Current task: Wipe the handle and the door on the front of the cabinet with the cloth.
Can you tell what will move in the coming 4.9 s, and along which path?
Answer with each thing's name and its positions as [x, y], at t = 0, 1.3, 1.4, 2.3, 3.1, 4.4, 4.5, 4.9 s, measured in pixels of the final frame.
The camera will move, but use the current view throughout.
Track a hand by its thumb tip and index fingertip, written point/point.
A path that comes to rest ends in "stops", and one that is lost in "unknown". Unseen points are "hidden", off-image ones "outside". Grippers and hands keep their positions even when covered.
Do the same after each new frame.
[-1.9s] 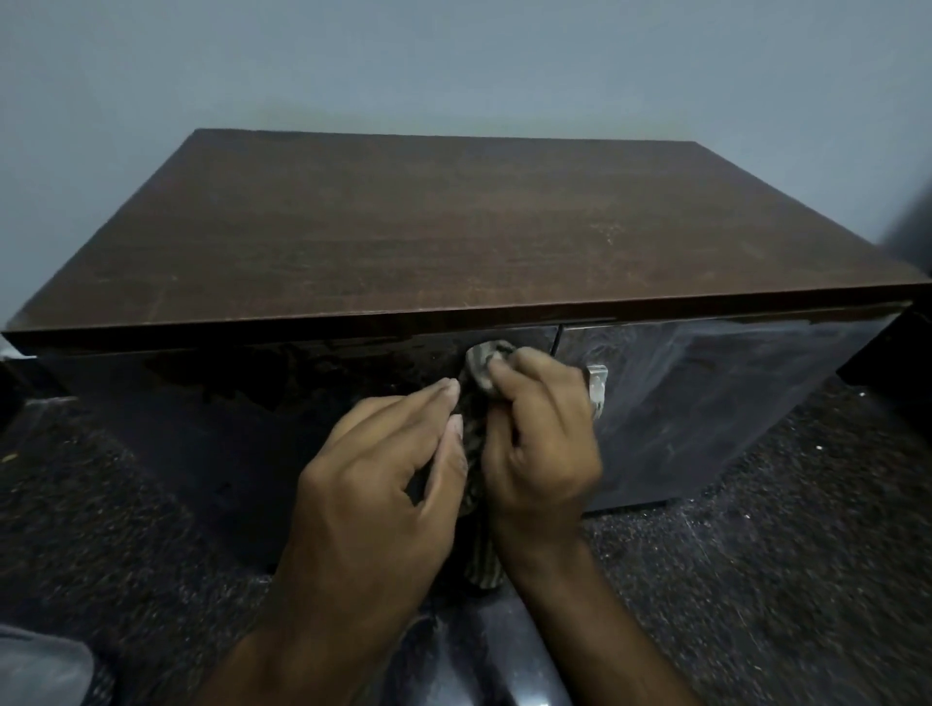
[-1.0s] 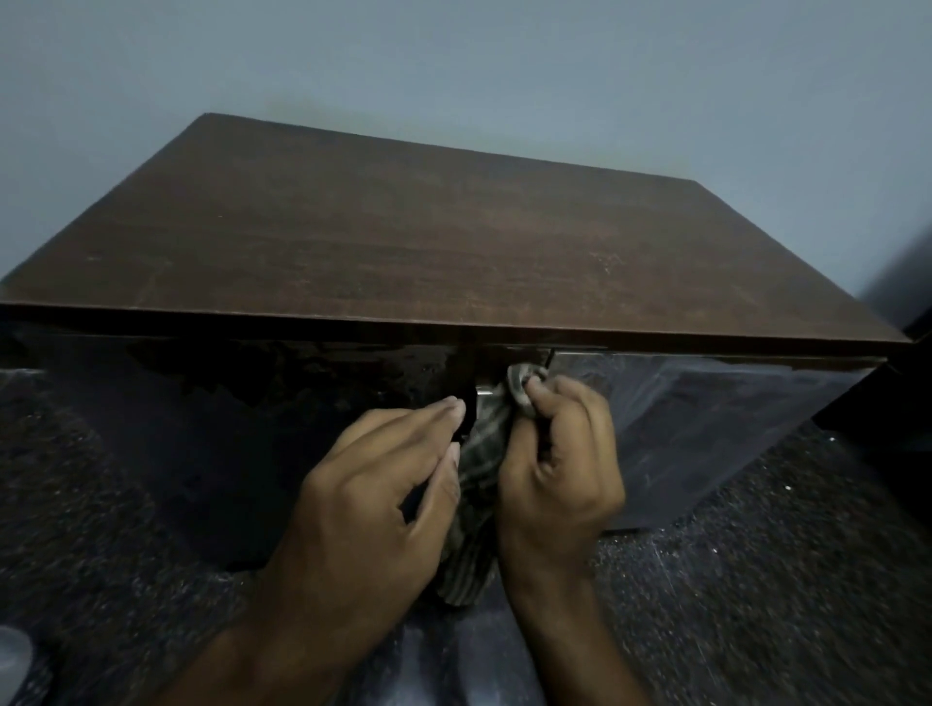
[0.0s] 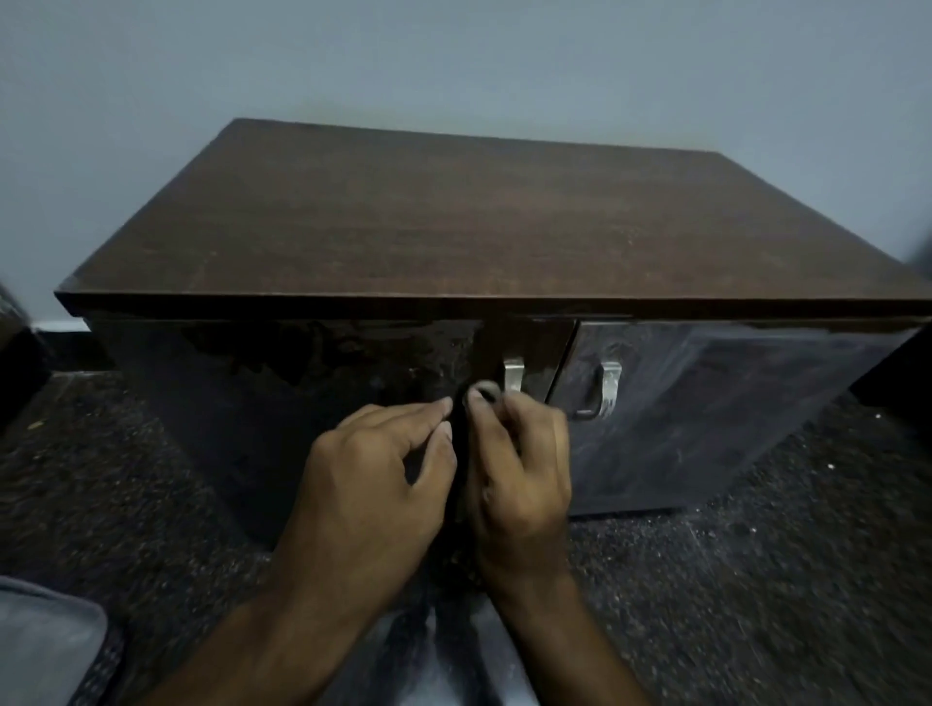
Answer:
grey checked cloth: [466, 488] [503, 458] [506, 458] [511, 478] [481, 475] [464, 489] [445, 477] [444, 446]
left hand: [451, 436]/[456, 404] [508, 459]/[512, 380] [511, 463]/[515, 382] [517, 482]/[532, 387] [444, 446]/[484, 411] [418, 457]/[457, 409] [412, 455]/[451, 409] [400, 453]/[442, 386]
right hand: [482, 416]/[491, 388] [532, 417]/[528, 397] [528, 419]/[526, 397] [531, 407]/[521, 391] [513, 441]/[524, 436] [489, 444]/[494, 449] [476, 429]/[478, 438] [467, 398]/[467, 411]

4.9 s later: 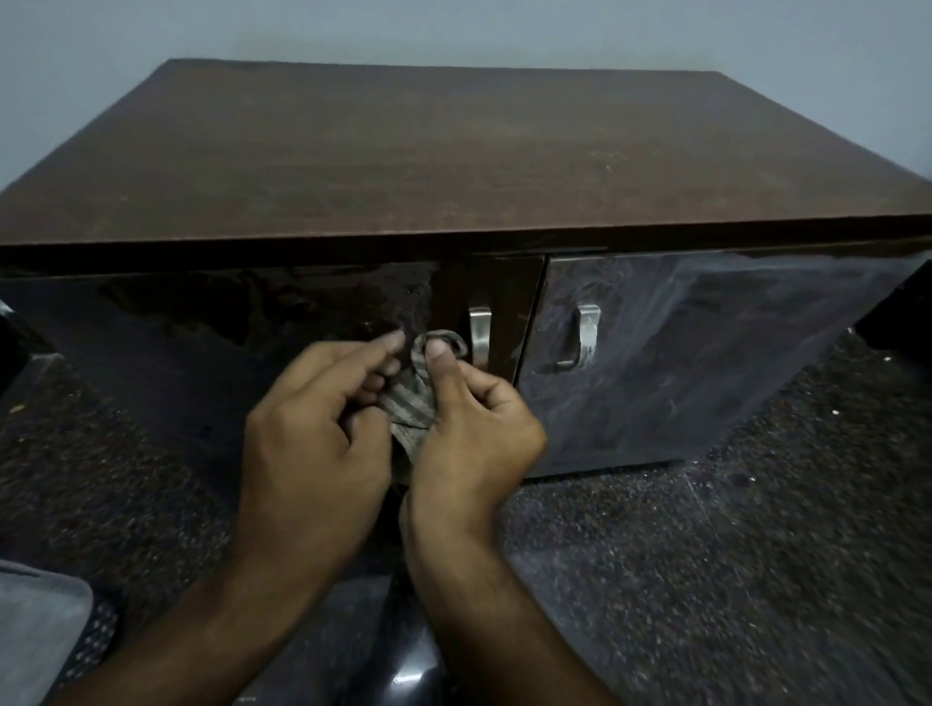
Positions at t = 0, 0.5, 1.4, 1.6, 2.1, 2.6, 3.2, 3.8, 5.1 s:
grey checked cloth: [412, 405] [475, 419] [476, 414] [479, 459] [465, 430] [446, 416] [458, 422] [444, 418] [471, 422]
left hand: [360, 413]/[401, 339] [433, 438]/[468, 352] [454, 446]/[491, 350] [457, 449]/[504, 393] [437, 439]/[485, 350] [420, 438]/[452, 335] [426, 438]/[455, 327] [420, 430]/[443, 318] [445, 424]/[478, 338]
right hand: [434, 352]/[436, 367] [514, 355]/[522, 354] [508, 313]/[510, 294] [502, 270]/[506, 279] [493, 365]/[505, 348] [478, 343]/[483, 333] [497, 330]/[481, 310] [468, 376]/[465, 373] [496, 344]/[491, 331]

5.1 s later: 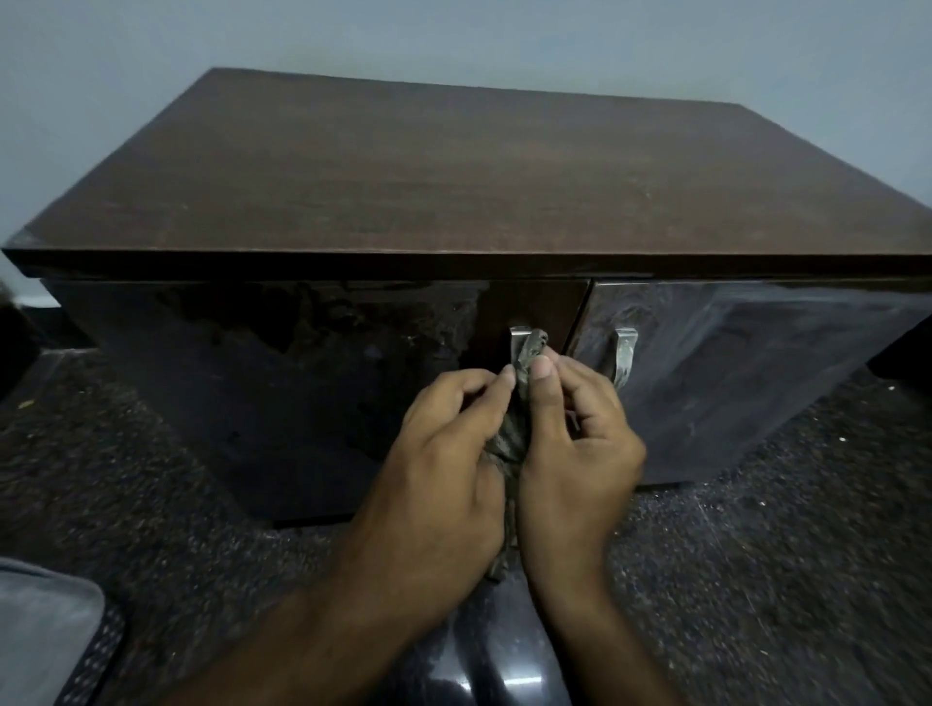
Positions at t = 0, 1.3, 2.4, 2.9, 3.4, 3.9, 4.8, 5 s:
grey checked cloth: [510, 440] [488, 461] [487, 429] [486, 427] [497, 474] [506, 480] [545, 564] [587, 384]
left hand: [485, 441]/[521, 357] [468, 442]/[508, 337] [461, 445]/[498, 353] [473, 436]/[503, 363] [478, 449]/[504, 372] [475, 402]/[510, 349] [554, 411]/[569, 324] [562, 391]/[585, 288]
right hand: [539, 363]/[532, 349] [505, 395]/[518, 406] [514, 364]/[522, 348] [516, 374]/[544, 325] [522, 420]/[522, 391] [541, 411]/[544, 389] [556, 383]/[561, 360] [640, 323]/[644, 300]

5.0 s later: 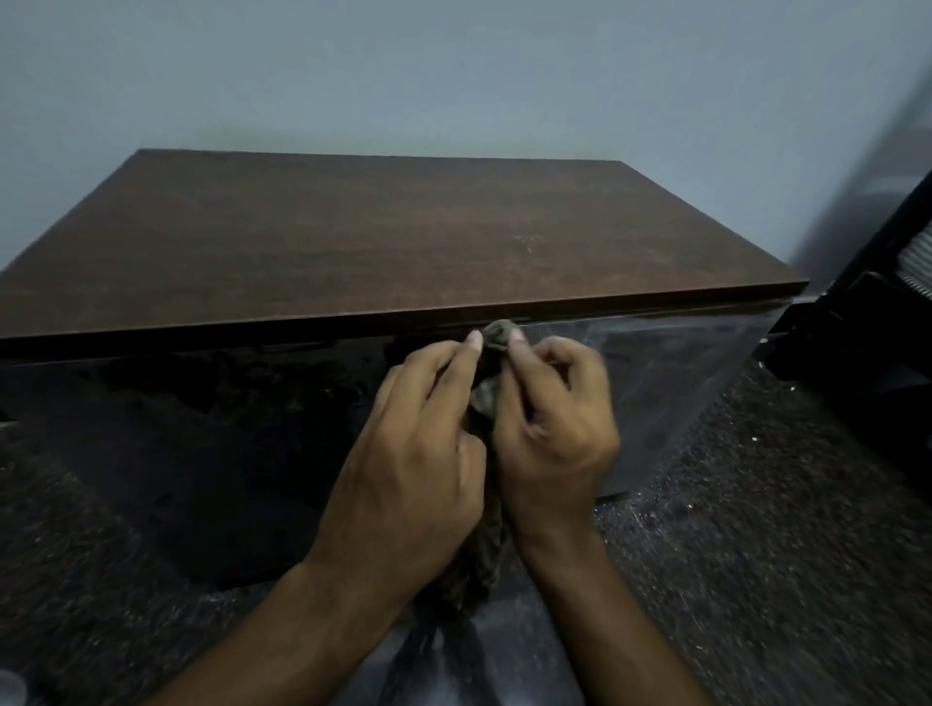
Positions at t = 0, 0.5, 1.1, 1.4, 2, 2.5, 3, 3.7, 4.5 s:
grey checked cloth: [486, 415] [486, 407] [487, 412] [484, 416] [487, 392] [500, 367] [501, 455] [510, 456] [503, 390]
left hand: [456, 424]/[470, 334] [456, 428]/[472, 348] [448, 434]/[465, 359] [452, 450]/[473, 387] [451, 455]/[470, 397] [453, 439]/[480, 383] [478, 456]/[499, 366] [475, 470]/[490, 380] [474, 472]/[484, 364]
right hand: [525, 359]/[526, 339] [516, 353]/[515, 340] [524, 358]/[521, 357] [482, 435]/[481, 440] [489, 408]/[484, 423] [498, 387]/[495, 409] [542, 385]/[548, 369] [545, 380]/[537, 356] [505, 391]/[503, 429]

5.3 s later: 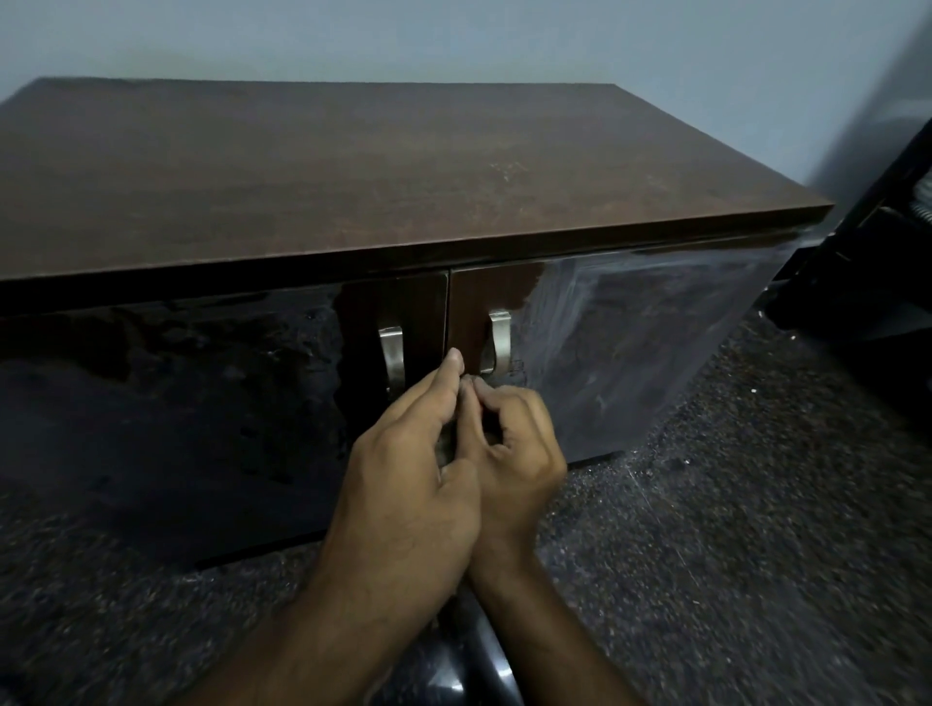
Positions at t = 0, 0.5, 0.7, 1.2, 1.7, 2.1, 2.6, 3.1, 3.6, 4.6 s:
grey checked cloth: [449, 444] [483, 433] [501, 432] [500, 421] [485, 409] [471, 423] [474, 446] [470, 443] [499, 455] [490, 450]
left hand: [455, 439]/[458, 331] [467, 456]/[486, 333] [480, 464]/[498, 337] [475, 460]/[496, 338] [473, 458]/[498, 335] [465, 461]/[471, 344] [477, 480]/[481, 369] [482, 462]/[470, 355] [452, 461]/[456, 355] [457, 457]/[455, 344]
right hand: [473, 390]/[472, 396] [516, 376]/[503, 354] [522, 350]/[523, 329] [534, 322]/[543, 331] [515, 327]/[518, 318] [504, 366]/[508, 363] [497, 384]/[508, 382] [488, 394]/[490, 392] [524, 375]/[539, 361] [521, 370]/[529, 365]

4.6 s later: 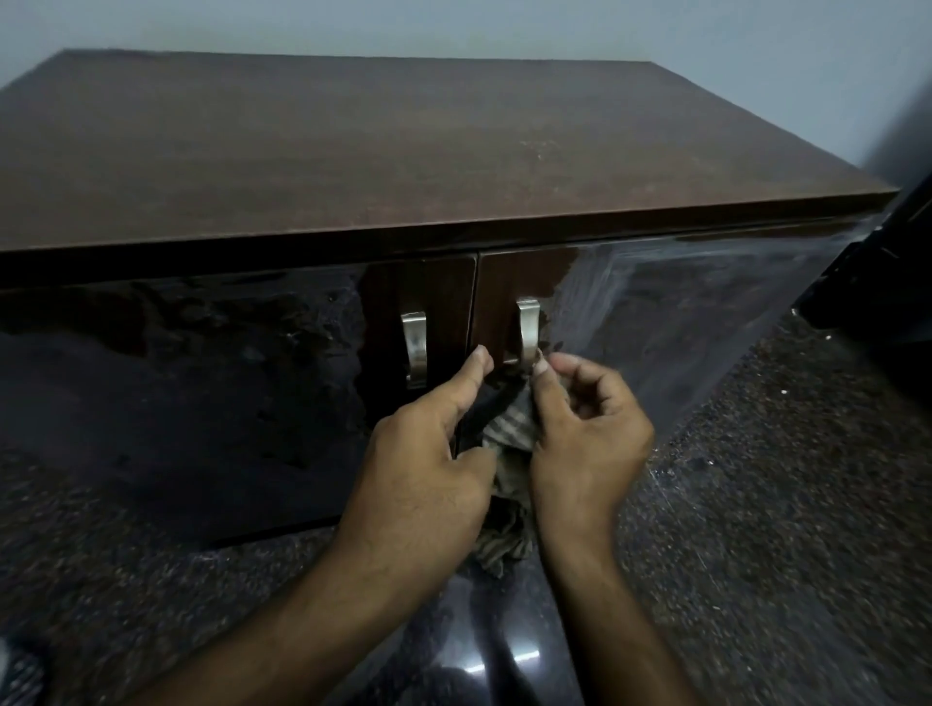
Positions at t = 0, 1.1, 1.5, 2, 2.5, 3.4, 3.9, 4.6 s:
grey checked cloth: [513, 444] [484, 435] [516, 417] [522, 408] [507, 411] [526, 394] [531, 404] [513, 418]
left hand: [479, 451]/[481, 333] [474, 474]/[489, 352] [483, 481]/[501, 368] [495, 458]/[527, 350] [504, 430]/[529, 325] [503, 400]/[531, 288] [503, 397]/[536, 283] [480, 415]/[508, 317]
right hand: [548, 362]/[556, 357] [502, 386]/[515, 390] [540, 384]/[556, 371] [540, 387]/[569, 356] [540, 380]/[570, 340] [564, 332]/[581, 289] [567, 357]/[583, 328] [560, 358]/[572, 328]

